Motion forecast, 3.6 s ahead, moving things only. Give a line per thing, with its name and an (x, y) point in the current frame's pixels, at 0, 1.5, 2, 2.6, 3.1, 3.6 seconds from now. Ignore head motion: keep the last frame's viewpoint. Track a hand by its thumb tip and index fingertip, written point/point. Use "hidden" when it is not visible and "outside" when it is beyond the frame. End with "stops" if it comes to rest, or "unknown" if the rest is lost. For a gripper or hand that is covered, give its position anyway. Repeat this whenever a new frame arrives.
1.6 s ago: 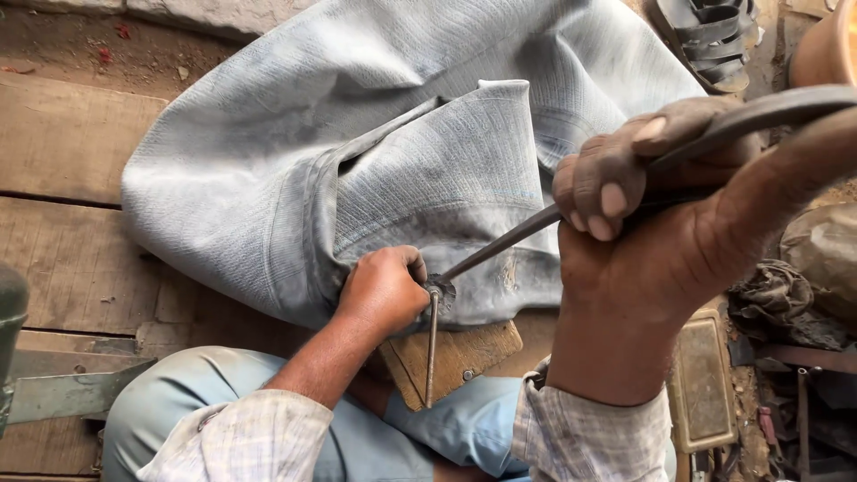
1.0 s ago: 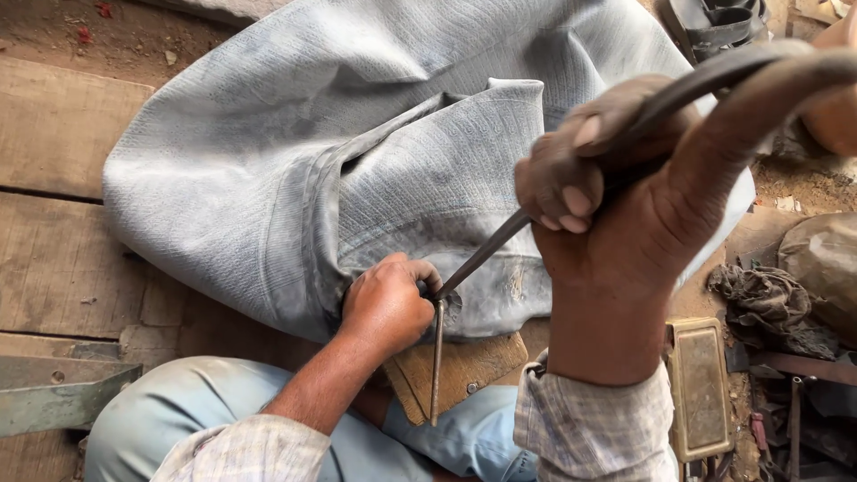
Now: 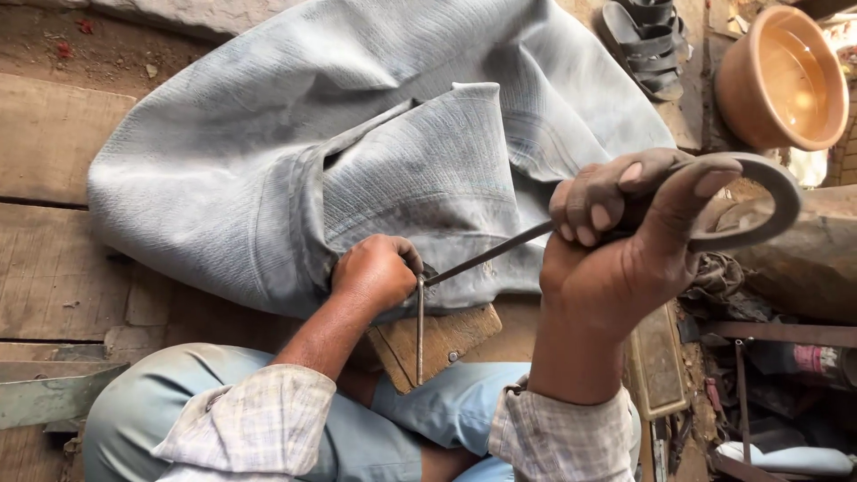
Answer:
long metal rod with loop handle: (562, 221) (556, 311) stops
pink-labelled adhesive tin: (797, 357) (797, 357) (759, 345) (793, 364) (724, 383) (568, 345)
round tin lid: hidden hidden hidden (808, 369) (742, 400) (573, 332)
left hand: (412, 284)/(419, 278) (320, 242)/(322, 227) unknown
right hand: (720, 189)/(625, 205) (643, 307)/(664, 297) (770, 349)/(778, 369) (780, 352)/(811, 377) (688, 400)/(783, 380) (539, 352)/(589, 292)

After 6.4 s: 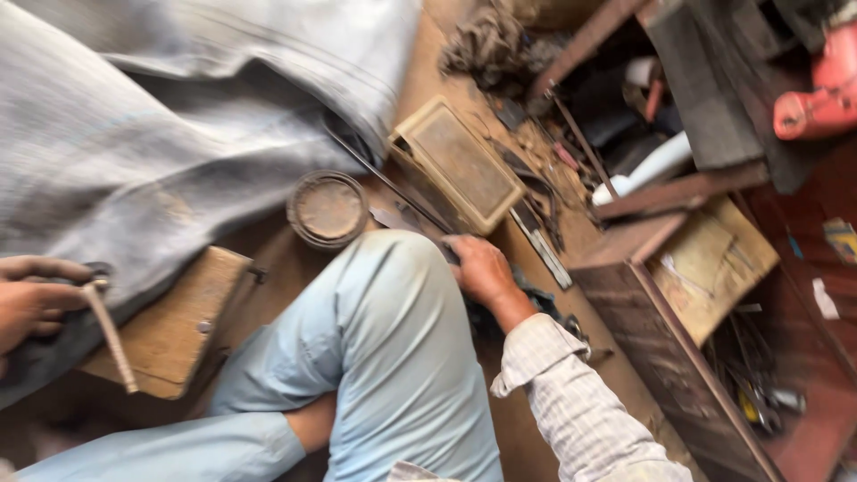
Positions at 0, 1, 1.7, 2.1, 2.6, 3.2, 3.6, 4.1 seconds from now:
round tin lid: (328, 208) (328, 208) (328, 208) (328, 208) (335, 211) (336, 207) (332, 211) (341, 185)
flat metal file: (426, 241) (446, 238) (446, 222) (463, 251) (482, 296) stops
left hand: (46, 301)/(53, 286) (103, 305)/(107, 283) (109, 303)/(112, 283) (107, 304)/(113, 283) (118, 294)/(121, 277) (141, 272)/(143, 251) (138, 270)/(142, 252) (134, 274)/(139, 259)
right hand: (444, 264)/(445, 239) (479, 262)/(468, 225) (481, 239)/(468, 219) (490, 277)/(487, 260) (358, 252)/(295, 188) (350, 245)/(294, 187) (348, 237)/(294, 194) (352, 213)/(308, 180)

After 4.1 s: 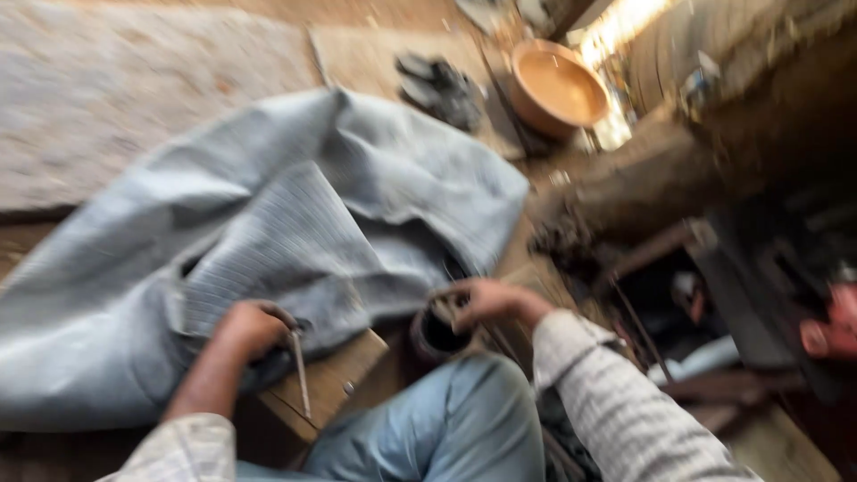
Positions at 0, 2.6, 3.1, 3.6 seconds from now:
round tin lid: (451, 308) (477, 246) stops
right hand: (460, 331)/(430, 299) (637, 328)/(630, 326) (635, 369)/(636, 351) (616, 342)/(614, 337)

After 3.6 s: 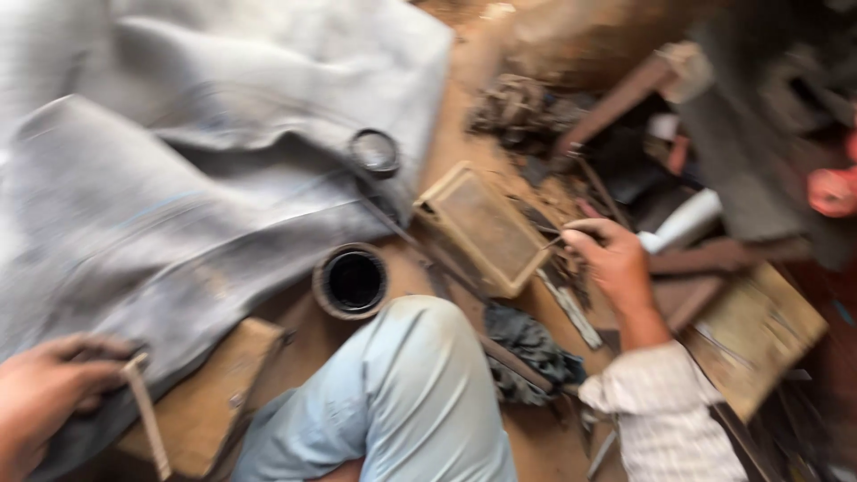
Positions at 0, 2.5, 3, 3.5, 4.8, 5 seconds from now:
small red-handled screwdriver: hidden (564, 237) (617, 210) (370, 285) (418, 281) (428, 280)
right hand: (567, 235)/(565, 228) (582, 236)/(576, 238) (613, 218)/(610, 222) (382, 283)/(380, 261) (440, 277)/(439, 263) (447, 277)/(451, 264)

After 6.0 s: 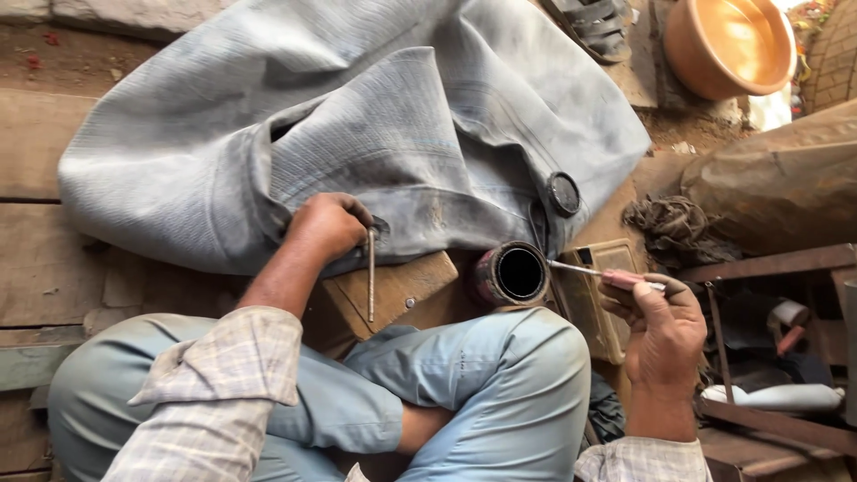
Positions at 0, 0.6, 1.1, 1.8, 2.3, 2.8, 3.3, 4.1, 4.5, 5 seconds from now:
small red-handled screwdriver: (615, 277) (433, 220) (418, 218) (407, 195) (395, 180) (379, 175) (372, 178) (407, 204) (408, 212) (393, 196)
left hand: (367, 237)/(370, 225) (368, 239)/(369, 228) (364, 238)/(370, 229) (366, 231)/(366, 217) (359, 224)/(360, 213) stops
right hand: (637, 283)/(636, 273) (454, 217)/(455, 205) (436, 215)/(437, 204) (405, 201)/(413, 186) (393, 189)/(397, 165) (381, 184)/(377, 162) (379, 184)/(373, 162) (401, 210)/(412, 189) (400, 217)/(412, 199) (387, 201)/(398, 181)

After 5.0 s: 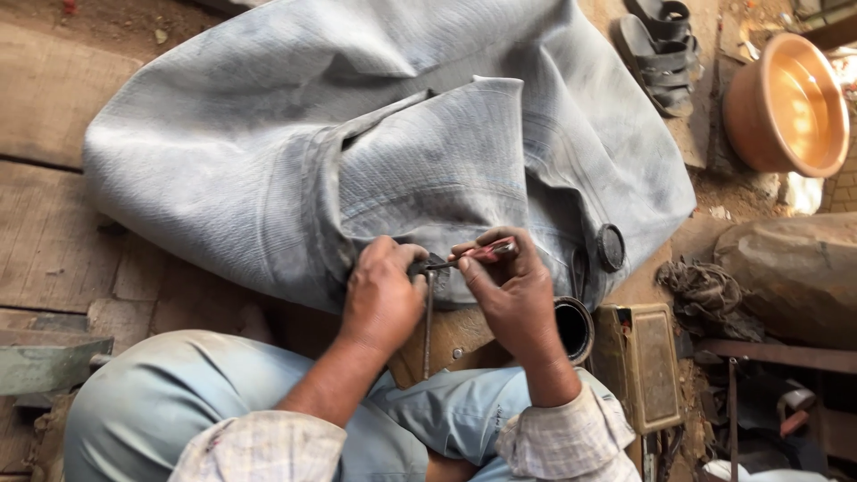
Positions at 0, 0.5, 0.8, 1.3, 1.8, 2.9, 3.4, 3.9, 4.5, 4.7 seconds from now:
small red-handled screwdriver: (471, 256) (473, 234) (474, 229) (470, 227) (485, 239) (509, 299) (547, 312) (621, 334) (596, 321) (646, 332)
left hand: (424, 278)/(422, 258) (428, 285)/(421, 259) (428, 283)/(420, 258) (427, 283)/(419, 257) (429, 284)/(421, 257) (436, 295)/(434, 259) stops
right hand: (464, 260)/(480, 241) (460, 233)/(476, 222) (469, 218)/(482, 216) (461, 217)/(475, 217) (482, 227)/(496, 223) (497, 304)/(514, 291) (536, 313)/(551, 303) (612, 335)/(621, 322) (584, 329)/(593, 321) (643, 333)/(647, 326)

